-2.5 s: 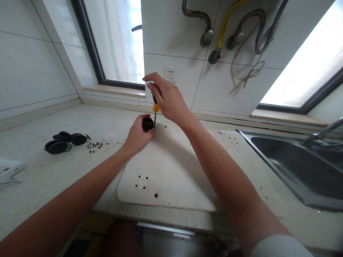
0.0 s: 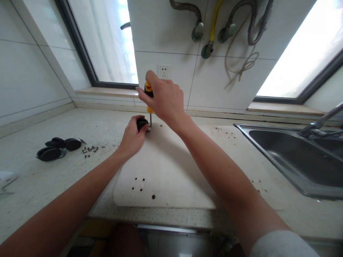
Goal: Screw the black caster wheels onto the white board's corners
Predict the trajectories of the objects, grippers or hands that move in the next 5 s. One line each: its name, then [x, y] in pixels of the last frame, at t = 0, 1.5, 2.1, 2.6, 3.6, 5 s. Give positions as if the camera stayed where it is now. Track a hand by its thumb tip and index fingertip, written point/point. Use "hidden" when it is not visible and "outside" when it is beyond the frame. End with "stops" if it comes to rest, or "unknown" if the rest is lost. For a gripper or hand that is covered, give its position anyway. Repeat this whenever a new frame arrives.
yellow and black screwdriver: [150, 106] [148, 108] [148, 108] [148, 109] [149, 108] [179, 115]
left hand: [146, 124]/[144, 117] [146, 124]/[144, 117] [146, 125]/[144, 117] [146, 124]/[144, 117] [146, 124]/[144, 117] [135, 122]/[132, 115]
right hand: [136, 86]/[145, 87] [138, 86]/[146, 88] [139, 87]/[146, 88] [143, 89]/[146, 87] [141, 92]/[140, 85] [180, 119]/[186, 121]

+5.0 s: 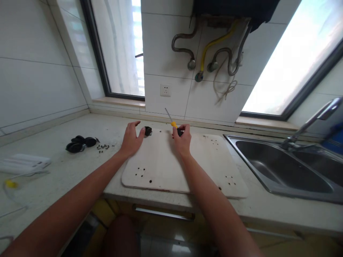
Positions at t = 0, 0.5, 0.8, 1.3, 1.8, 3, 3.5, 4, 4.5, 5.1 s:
yellow and black screwdriver: [174, 124] [166, 126] [167, 127] [157, 132] [153, 137] [153, 136] [153, 136] [160, 127] [173, 120] [149, 114]
small dark screw: hidden hidden hidden hidden [126, 129] [129, 128] [129, 128] [137, 113] [150, 106] [144, 129]
left hand: [141, 127]/[139, 122] [112, 144]/[113, 143] [114, 146]/[115, 149] [117, 125]/[119, 125] [128, 125]/[126, 126] [129, 125]/[129, 126] [128, 126]/[129, 125] [136, 128]/[133, 123] [146, 135]/[144, 127] [144, 135]/[145, 126]
right hand: [174, 127]/[179, 128] [168, 130]/[175, 128] [168, 130]/[174, 128] [160, 134]/[164, 134] [156, 139]/[160, 138] [156, 139]/[161, 137] [156, 139]/[161, 137] [164, 130]/[168, 130] [178, 121]/[186, 121] [147, 103]/[148, 97]

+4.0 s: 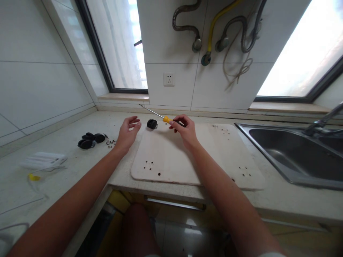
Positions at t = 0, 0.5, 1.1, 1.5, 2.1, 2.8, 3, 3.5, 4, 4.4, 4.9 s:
yellow and black screwdriver: [165, 119] [179, 111] [152, 105] [151, 108] [152, 110] [150, 111] stops
small dark screw: [140, 105] [153, 97] [149, 121] [149, 124] [150, 125] hidden hidden hidden hidden hidden hidden
left hand: [141, 122]/[138, 117] [151, 128]/[149, 120] [150, 128]/[150, 119] [150, 128]/[150, 120] stops
right hand: [169, 122]/[175, 122] [184, 111]/[194, 111] [149, 93]/[149, 86] [147, 100]/[146, 95] [147, 102]/[147, 97] [139, 94]/[147, 98] [139, 95]/[140, 95] [141, 96]/[142, 93] [140, 97]/[138, 96] [142, 94]/[143, 93] [142, 99]/[137, 97]

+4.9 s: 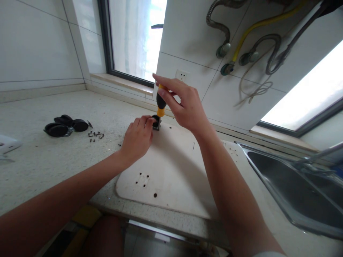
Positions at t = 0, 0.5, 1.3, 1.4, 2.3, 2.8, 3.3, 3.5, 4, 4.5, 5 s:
yellow and black screwdriver: [161, 109] [162, 111] [167, 112] [165, 112] [164, 113] [164, 110] [166, 109] [165, 111] [165, 108] [162, 108] [183, 135]
left hand: [150, 129]/[155, 121] [149, 129]/[155, 118] [149, 130]/[154, 117] [149, 129]/[154, 117] [149, 129]/[154, 117] [149, 129]/[154, 117] [148, 130]/[153, 117] [149, 129]/[154, 117] [149, 130]/[153, 117] [149, 129]/[153, 117] [148, 128]/[150, 113]
right hand: [158, 91]/[150, 86] [158, 88]/[159, 86] [163, 94]/[158, 92] [163, 100]/[152, 91] [160, 108]/[159, 100] [161, 102]/[163, 93] [161, 100]/[169, 94] [162, 103]/[160, 94] [159, 99]/[161, 93] [157, 95]/[160, 90] [201, 109]/[199, 119]

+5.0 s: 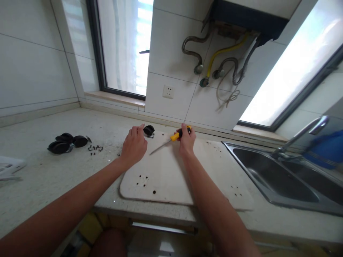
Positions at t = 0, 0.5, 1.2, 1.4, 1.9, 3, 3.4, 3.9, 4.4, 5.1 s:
yellow and black screwdriver: [173, 138] [168, 141] [170, 133] [171, 132] [172, 131] [173, 128] [177, 128] [179, 128] [157, 110] [151, 118]
small dark screw: hidden hidden [136, 137] [141, 133] [147, 131] [147, 125] [151, 122] [148, 127] [140, 132] hidden
left hand: [143, 136]/[144, 123] [110, 147]/[108, 145] [137, 138]/[133, 136] [144, 135]/[139, 131] [150, 136]/[146, 131] [151, 129]/[147, 122] [153, 135]/[146, 135] [144, 133]/[147, 131] stops
right hand: [184, 116]/[185, 124] [173, 121]/[176, 129] [185, 119]/[183, 128] [188, 119]/[184, 127] [188, 119]/[186, 128] [185, 124]/[187, 125] [188, 125]/[189, 127] [192, 122]/[194, 124] [155, 92]/[161, 88] [150, 108]/[151, 104]

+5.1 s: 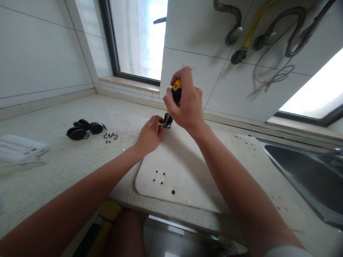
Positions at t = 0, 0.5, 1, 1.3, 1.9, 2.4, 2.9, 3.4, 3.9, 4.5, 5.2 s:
right hand: [170, 92]/[172, 86] [169, 92]/[170, 87] [171, 91]/[172, 86] [170, 91]/[170, 87] [170, 91]/[169, 86] [167, 87]/[170, 86] [167, 92]/[164, 86] [165, 88]/[166, 87] [173, 87]/[180, 88] [174, 85]/[178, 87] [171, 92]/[174, 94]

